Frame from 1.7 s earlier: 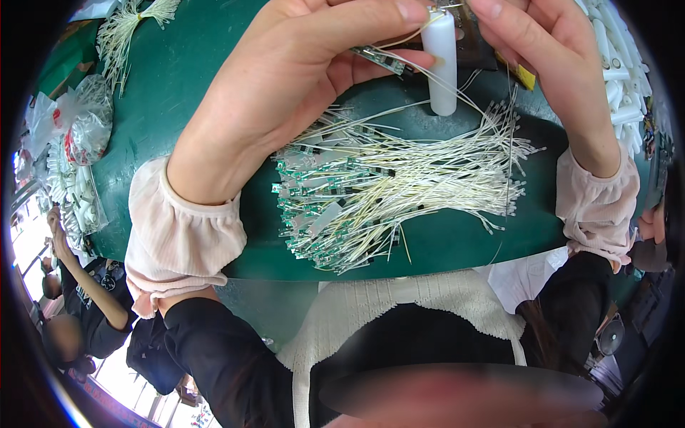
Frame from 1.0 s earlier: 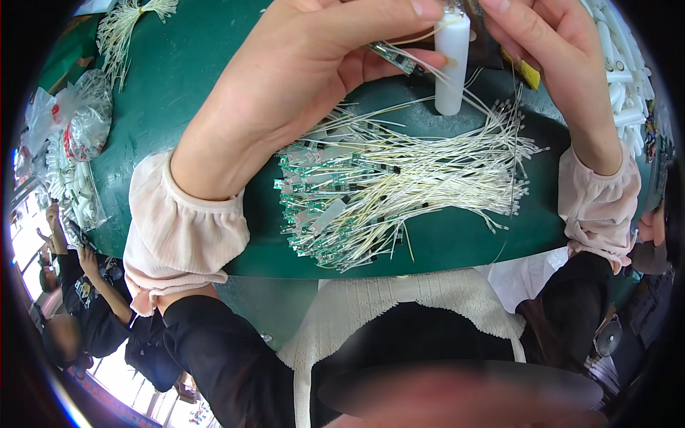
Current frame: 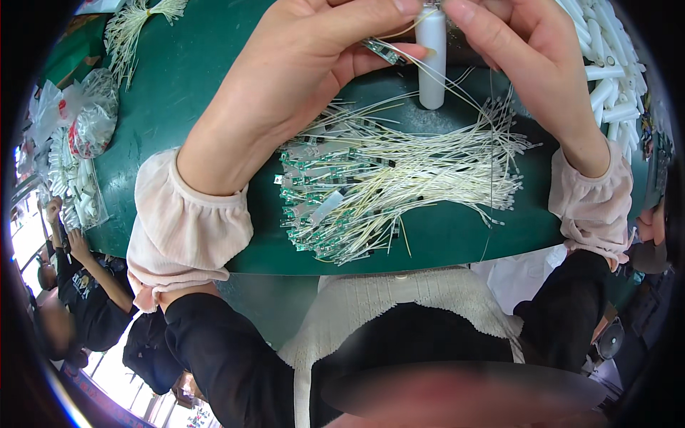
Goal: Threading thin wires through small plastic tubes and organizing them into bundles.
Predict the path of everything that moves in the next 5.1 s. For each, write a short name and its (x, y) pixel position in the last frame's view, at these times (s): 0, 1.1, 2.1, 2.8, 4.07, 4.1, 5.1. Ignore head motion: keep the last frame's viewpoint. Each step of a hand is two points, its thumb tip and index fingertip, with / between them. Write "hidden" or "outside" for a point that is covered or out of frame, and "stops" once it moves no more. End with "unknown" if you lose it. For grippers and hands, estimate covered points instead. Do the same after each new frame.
white plastic tube: (431, 59) (459, 82) hidden hidden hidden hidden hidden
white plastic tube: hidden hidden (560, 78) (474, 71) (442, 97) (444, 97) (438, 86)
small green circuit board with wires: (383, 51) (407, 81) hidden hidden hidden hidden hidden
small green circuit board with wires: hidden hidden hidden hidden (318, 77) (327, 75) (419, 83)
thin solder wire: hidden (498, 34) hidden (525, 169) (455, 57) (457, 57) (478, 54)
left hand: outside (420, 26)/(422, 30) (197, 282)/(185, 255) (310, 102)/(308, 76) (281, 88)/(279, 81) (297, 83)/(296, 77) (413, 55)/(408, 57)
right hand: (460, 8)/(465, 5) (459, 52)/(474, 30) (568, 81)/(556, 58) (515, 68)/(518, 45) (442, 114)/(456, 71) (441, 113)/(455, 70) (441, 87)/(446, 48)

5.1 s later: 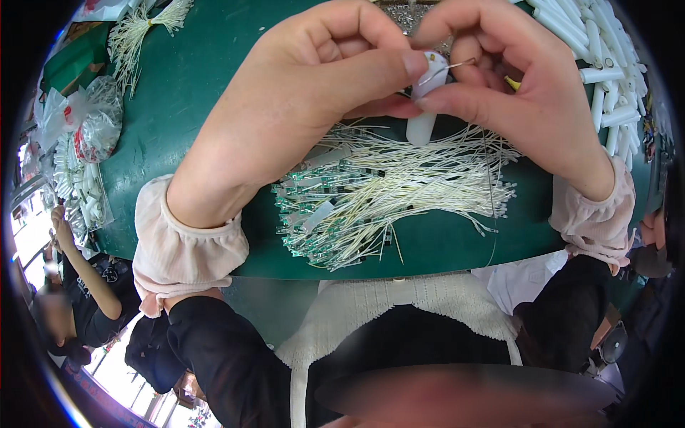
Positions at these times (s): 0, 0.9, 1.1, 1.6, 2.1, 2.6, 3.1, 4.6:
white plastic tube: (426, 96) (418, 70) (418, 72) (425, 87) (427, 110) (425, 107) (423, 111) (420, 79)
small green circuit board with wires: (407, 94) (380, 54) (381, 58) (390, 73) (366, 87) (373, 87) (371, 94) (374, 65)
thin solder wire: (466, 62) (449, 15) (449, 15) (457, 22) (466, 60) (463, 56) (458, 57) (434, 27)
left hand: (400, 66)/(396, 68) (374, 9)/(373, 21) (374, 11)/(375, 23) (380, 27)/(386, 37) (373, 48)/(370, 51) (385, 54)/(384, 59) (369, 60)/(365, 57) (369, 18)/(372, 25)
right hand: (428, 97)/(434, 57) (456, 10)/(460, 19) (452, 15)/(460, 24) (466, 21)/(474, 22) (438, 113)/(426, 72) (433, 103)/(435, 65) (426, 93)/(447, 64) (447, 37)/(457, 31)

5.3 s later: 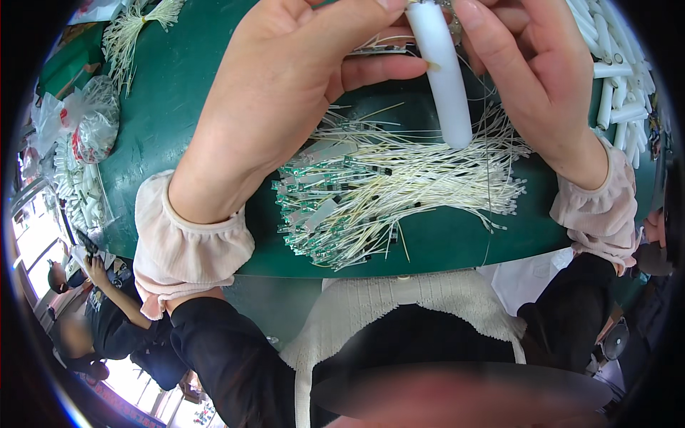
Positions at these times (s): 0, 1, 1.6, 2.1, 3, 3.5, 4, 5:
white plastic tube: (442, 75) (442, 79) (448, 85) (467, 106) hidden hidden hidden hidden
white plastic tube: hidden hidden hidden hidden hidden hidden (630, 58) (428, 116)
small green circuit board with wires: (380, 49) (388, 63) (400, 74) (419, 57) hidden hidden hidden hidden
small green circuit board with wires: hidden hidden hidden hidden hidden (309, 77) (294, 91) (364, 120)
thin solder wire: hidden (469, 32) (477, 48) (486, 67) hidden hidden hidden (493, 46)
left hand: outside/(380, 1) (365, 8)/(379, 15) (371, 16)/(397, 23) (415, 55)/(409, 55) (175, 272)/(156, 238) (300, 76)/(301, 54) (274, 58)/(274, 42) (429, 81)/(423, 79)
right hand: (456, 10)/(470, 5) (432, 57)/(481, 35) (428, 55)/(486, 55) (460, 89)/(498, 70) (595, 69)/(607, 79) (613, 76)/(628, 90) (630, 81)/(634, 72) (459, 106)/(446, 73)

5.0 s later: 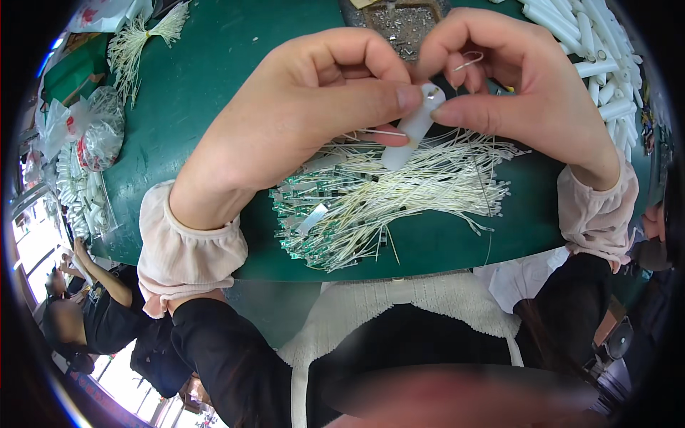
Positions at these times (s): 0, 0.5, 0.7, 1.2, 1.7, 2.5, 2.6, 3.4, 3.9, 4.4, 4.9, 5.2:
white plastic tube: (412, 127) (410, 118) (413, 98) (409, 80) (410, 80) (411, 102) (412, 100) (415, 103) (422, 109) (412, 92) (409, 82) (428, 79)
small green circuit board with wires: (353, 134) (357, 121) (359, 89) (349, 75) (352, 74) (354, 108) (357, 106) (369, 109) (377, 111) (363, 82) (355, 68) (372, 62)
thin solder wire: (471, 59) (456, 52) (458, 33) (430, 18) (440, 27) (455, 41) (453, 40) (456, 43) (454, 52) hidden hidden hidden
left hand: (411, 96)/(406, 94) (407, 75)/(398, 76) (377, 32)/(376, 44) (368, 9)/(367, 23) (375, 7)/(374, 21) (369, 99)/(361, 86) (375, 72)/(365, 60) (350, 92)/(364, 71) (384, 75)/(382, 72) (379, 36)/(372, 43) (364, 14)/(365, 23) (365, 11)/(366, 21)
right hand: (441, 117)/(428, 87) (442, 103)/(432, 70) (463, 56)/(473, 45) (444, 24)/(454, 26) (433, 29)/(447, 23) (422, 86)/(414, 51) (423, 84)/(415, 47) (428, 85)/(413, 50) (441, 91)/(415, 51) (434, 38)/(442, 27) (436, 18)/(437, 14) (431, 14)/(434, 10)

